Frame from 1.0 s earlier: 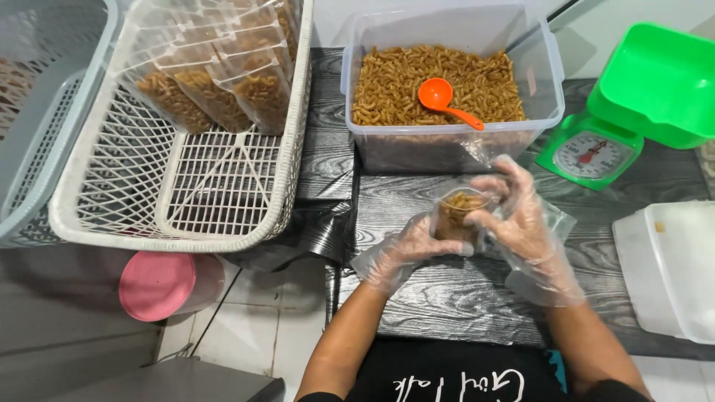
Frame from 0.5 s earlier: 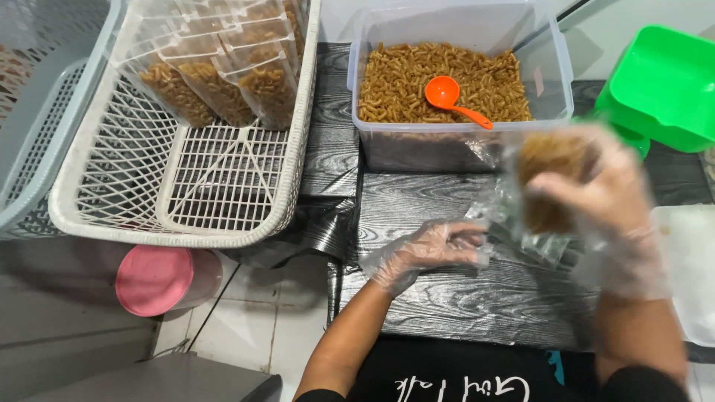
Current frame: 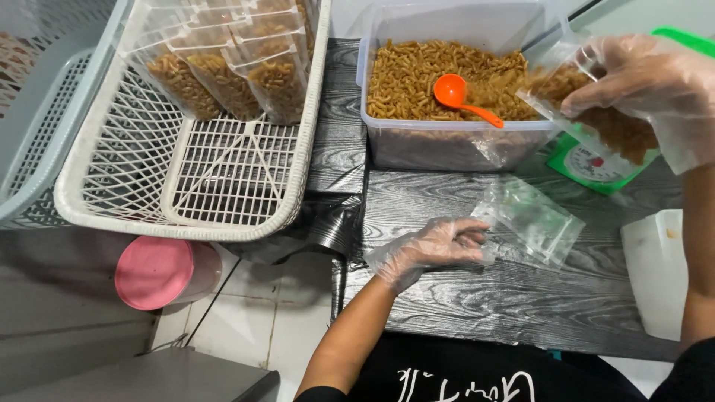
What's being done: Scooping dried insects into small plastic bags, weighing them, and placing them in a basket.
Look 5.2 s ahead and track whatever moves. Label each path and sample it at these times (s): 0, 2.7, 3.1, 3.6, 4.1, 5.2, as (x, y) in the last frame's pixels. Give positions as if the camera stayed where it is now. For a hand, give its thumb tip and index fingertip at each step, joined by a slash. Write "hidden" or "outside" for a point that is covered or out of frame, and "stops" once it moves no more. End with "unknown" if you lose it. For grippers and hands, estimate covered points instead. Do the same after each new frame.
small clear plastic bag of dried insects: (592, 109) (692, 97) (682, 97) (682, 97) (682, 97) hidden
left hand: (483, 257)/(488, 227) (475, 235)/(477, 211) (474, 235)/(477, 210) (474, 237)/(477, 211) (471, 237)/(475, 211) (460, 205)/(456, 187)
right hand: (569, 103)/(573, 88) outside outside (706, 220)/(709, 198) (710, 172)/outside unknown

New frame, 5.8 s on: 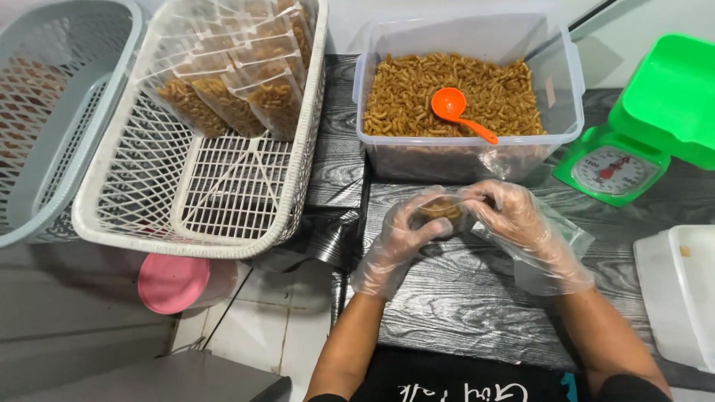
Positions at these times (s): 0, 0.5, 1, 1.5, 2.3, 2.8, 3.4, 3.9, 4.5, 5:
small clear plastic bag of dried insects: (442, 212) (442, 250) (439, 253) (442, 253) (440, 252) (442, 262) (440, 252) (435, 248) (440, 241) (430, 247)
left hand: (451, 233)/(447, 203) (454, 216)/(450, 218) (449, 217)/(450, 218) (443, 217)/(450, 219) (446, 215)/(445, 214) (460, 220)/(455, 222) (440, 211)/(442, 213) (432, 206)/(430, 206) (460, 227)/(442, 193) (448, 218)/(445, 195)
right hand: (463, 201)/(465, 193) (458, 210)/(457, 207) (459, 216)/(459, 217) (457, 216)/(454, 214) (456, 215)/(457, 213) (452, 225)/(448, 222) (454, 213)/(453, 206) (457, 216)/(457, 212) (454, 214)/(452, 205) (459, 228)/(456, 213)

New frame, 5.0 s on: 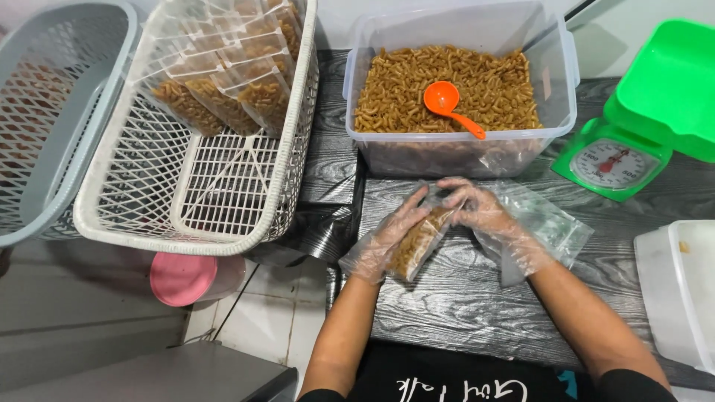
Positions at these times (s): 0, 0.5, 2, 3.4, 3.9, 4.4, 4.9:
small clear plastic bag of dried insects: (420, 240) (432, 216) (433, 247) (452, 264) (450, 269) (443, 267) (434, 265)
left hand: (435, 211)/(435, 188) (394, 187)/(407, 205) (453, 240)/(437, 199) (430, 227)/(427, 226) (438, 229)/(434, 231) (431, 222)/(429, 225) (433, 221)/(431, 223)
right hand: (448, 221)/(446, 207) (469, 187)/(475, 191) (450, 216)/(450, 213) (440, 218)/(450, 218) (441, 224)/(451, 224) (439, 219)/(446, 221) (442, 219)/(444, 221)

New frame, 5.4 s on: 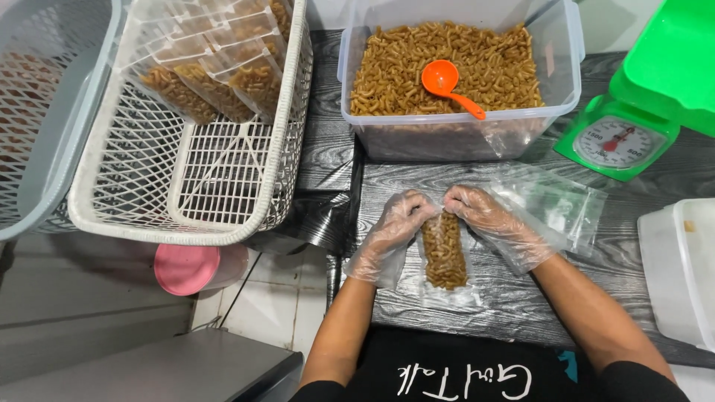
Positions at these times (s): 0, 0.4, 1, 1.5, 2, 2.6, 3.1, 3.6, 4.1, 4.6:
small clear plastic bag of dried insects: (445, 252) (443, 246) (442, 245) (443, 247) (440, 234) (435, 219) (416, 246) (426, 219) (424, 202) (352, 192)
left hand: (439, 211)/(433, 216) (434, 200)/(427, 212) (432, 203)/(430, 204) (442, 208)/(440, 206) (427, 197)/(421, 200) (403, 186)/(401, 192) (420, 208)/(421, 198) (408, 200)/(418, 195) (444, 225)/(413, 183) (342, 216)/(328, 162)
right hand: (447, 200)/(446, 207) (447, 197)/(445, 202) (446, 197)/(444, 197) (446, 199)/(444, 194) (446, 193)/(442, 178) (453, 211)/(439, 188) (449, 256)/(429, 218) (435, 232)/(433, 208) (442, 202)/(442, 190) (391, 175)/(386, 173)

